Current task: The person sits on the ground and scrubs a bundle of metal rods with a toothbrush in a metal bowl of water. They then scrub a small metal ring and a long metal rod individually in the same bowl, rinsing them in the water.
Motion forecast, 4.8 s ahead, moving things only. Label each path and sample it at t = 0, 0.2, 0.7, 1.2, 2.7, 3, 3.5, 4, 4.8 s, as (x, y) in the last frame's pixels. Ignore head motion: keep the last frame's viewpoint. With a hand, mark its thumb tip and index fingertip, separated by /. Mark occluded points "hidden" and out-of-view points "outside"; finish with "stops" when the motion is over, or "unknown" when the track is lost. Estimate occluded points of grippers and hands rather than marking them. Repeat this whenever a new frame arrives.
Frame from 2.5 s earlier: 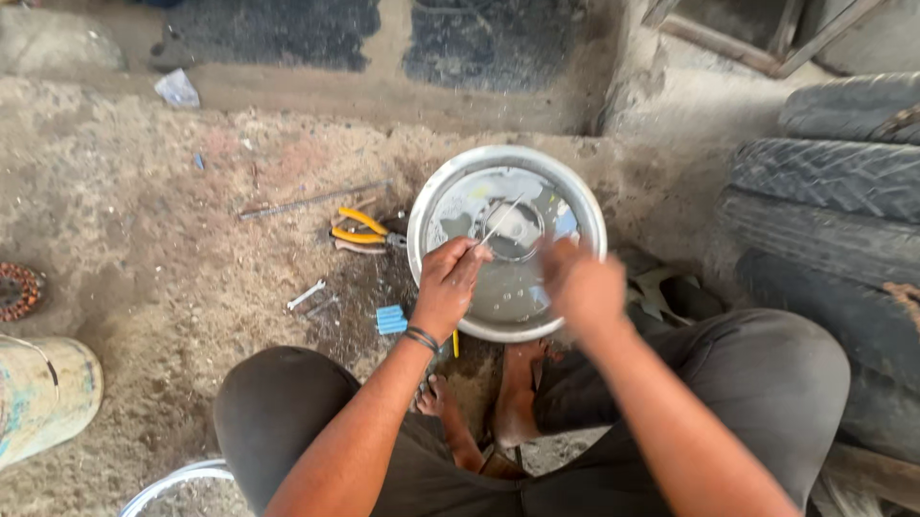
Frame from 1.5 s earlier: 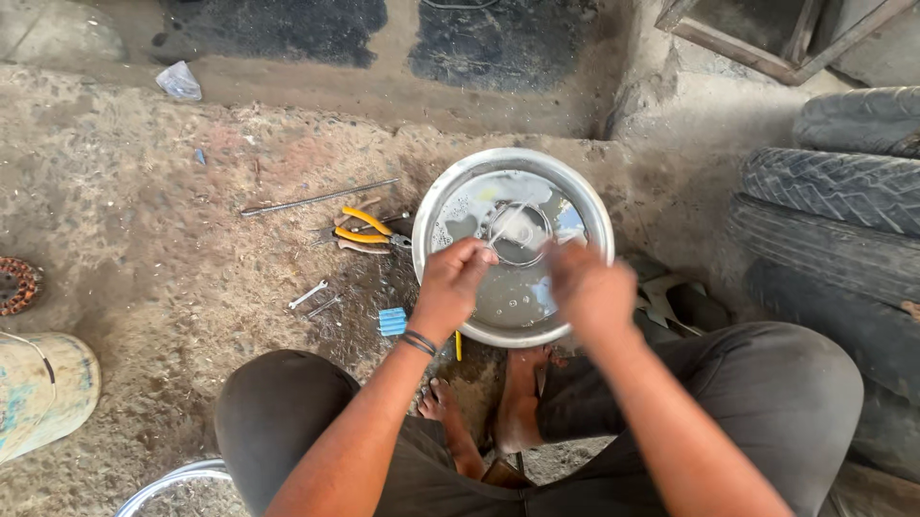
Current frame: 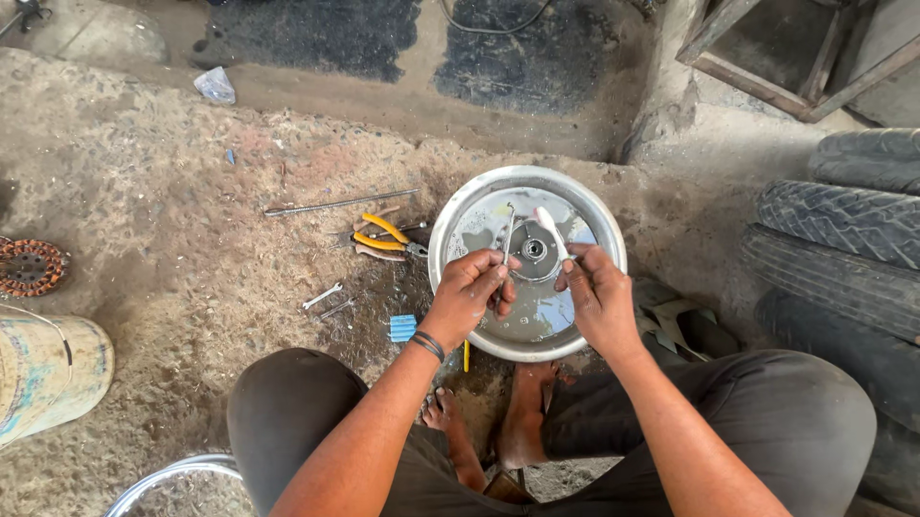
green and white toothbrush: (562, 250) (535, 279) (531, 279) (570, 268) (565, 270) (574, 258) (611, 250) (561, 268) (558, 267)
right hand: (564, 266)/(564, 259) (559, 274)/(560, 267) (558, 283)/(560, 273) (568, 272)/(576, 276) (573, 268)/(583, 274) (571, 270)/(573, 276) (602, 253)/(617, 263) (553, 279)/(559, 280) (554, 276)/(560, 278)

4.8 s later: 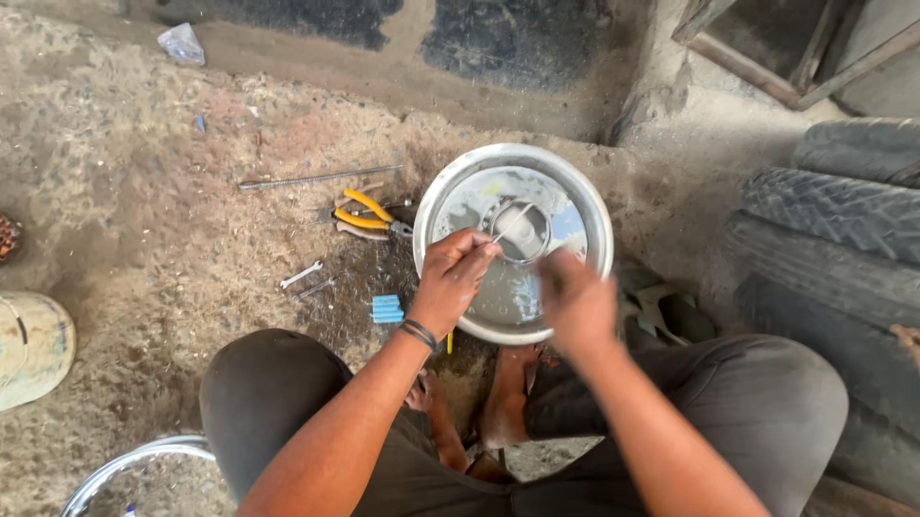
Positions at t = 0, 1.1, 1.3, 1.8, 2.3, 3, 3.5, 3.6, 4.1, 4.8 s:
green and white toothbrush: (543, 258) (547, 248) (526, 260) (522, 274) (519, 274) (520, 264) (526, 267) (515, 287) (515, 288) (522, 278)
left hand: (491, 251)/(491, 262) (496, 263)/(500, 267) (498, 260)/(502, 270) (485, 248)/(492, 242) (493, 251)/(511, 240) (494, 247)/(510, 244) (491, 249)/(519, 242) (490, 250)/(520, 241) (487, 250)/(516, 249) (500, 252)/(515, 239)
right hand: (539, 267)/(545, 270) (543, 261)/(556, 272) (524, 275)/(536, 279) (523, 288)/(534, 290) (518, 287)/(530, 287) (523, 280)/(534, 285) (523, 287)/(533, 290) (524, 290)/(531, 290) (521, 288)/(531, 291) (526, 282)/(538, 286)

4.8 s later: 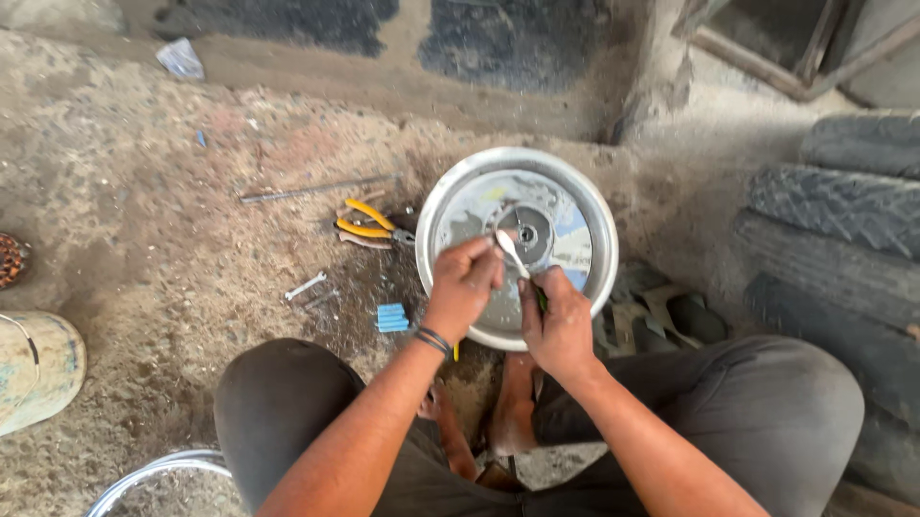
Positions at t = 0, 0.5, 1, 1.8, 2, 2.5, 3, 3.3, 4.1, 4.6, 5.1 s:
green and white toothbrush: (525, 274) (529, 274) (534, 270) (541, 261) (543, 275) (531, 276) (568, 247) (550, 254) stops
thin metal rod with hooked end: (496, 233) (499, 238) (502, 242) stops
left hand: (502, 249)/(516, 235) (499, 252)/(516, 246) (501, 256)/(509, 261) (500, 260)/(500, 270) (496, 259)/(494, 267) (499, 255)/(493, 258) (500, 253)/(508, 262) (500, 252)/(507, 268) stops
right hand: (529, 278)/(541, 282) (532, 275)/(547, 282) (535, 278)/(550, 285) (542, 275)/(554, 279) (545, 274)/(560, 283) (537, 273)/(552, 280) (564, 253)/(576, 267) (545, 271)/(550, 276) stops

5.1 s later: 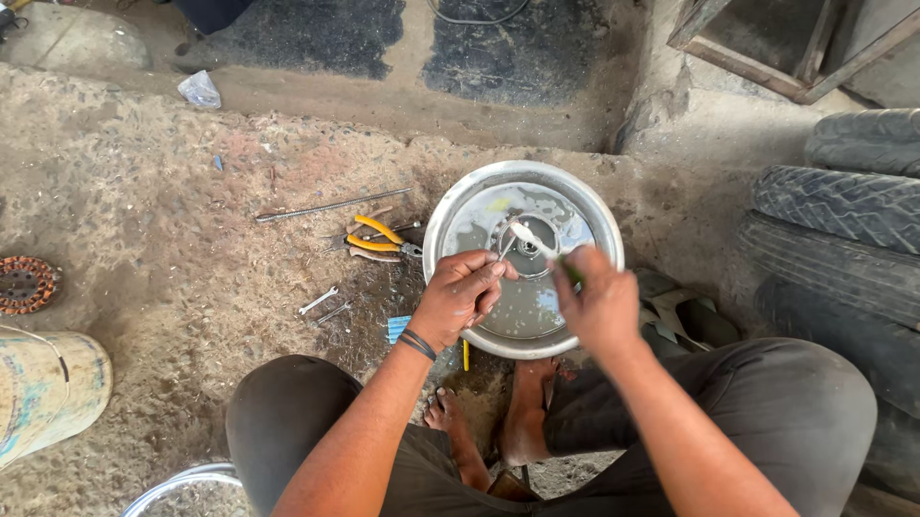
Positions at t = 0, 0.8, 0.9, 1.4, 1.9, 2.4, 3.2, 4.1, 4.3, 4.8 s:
green and white toothbrush: (553, 257) (556, 261) (547, 267) (537, 270) (540, 273) (570, 236) (562, 236) (576, 241) (566, 253) (552, 270)
thin metal rod with hooked end: (505, 251) (499, 268) (500, 277) (486, 215) (524, 227) (514, 242) (502, 237) (500, 237) (497, 233) (504, 262)
left hand: (496, 265)/(508, 278) (483, 282)/(478, 293) (487, 289)/(480, 299) (505, 258)/(511, 270) (499, 261)/(508, 273) (494, 261)/(503, 272) (487, 255)/(493, 261) (483, 253)/(483, 265) (479, 253)/(482, 270) (485, 248)/(494, 249)
right hand: (541, 281)/(552, 280) (534, 273)/(546, 268) (528, 278)/(540, 275) (531, 275)/(527, 273) (559, 283)/(544, 258) (562, 261)/(556, 248) (554, 261)/(548, 248) (562, 250)/(565, 245) (548, 257)/(554, 274) (542, 256)/(526, 255)

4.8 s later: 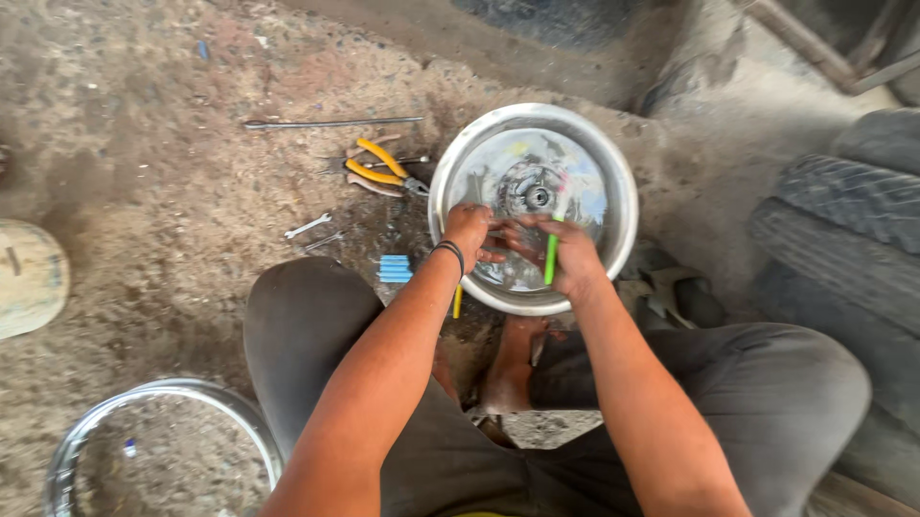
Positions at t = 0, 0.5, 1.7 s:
green and white toothbrush: (553, 237) (561, 248) (562, 256)
thin metal rod with hooked end: (503, 225) (502, 176) hidden
left hand: (486, 209)/(494, 211) (502, 203)/(501, 215) (505, 165)/(497, 183)
right hand: (544, 222)/(528, 220) (544, 239)/(542, 239) (535, 268)/(533, 265)

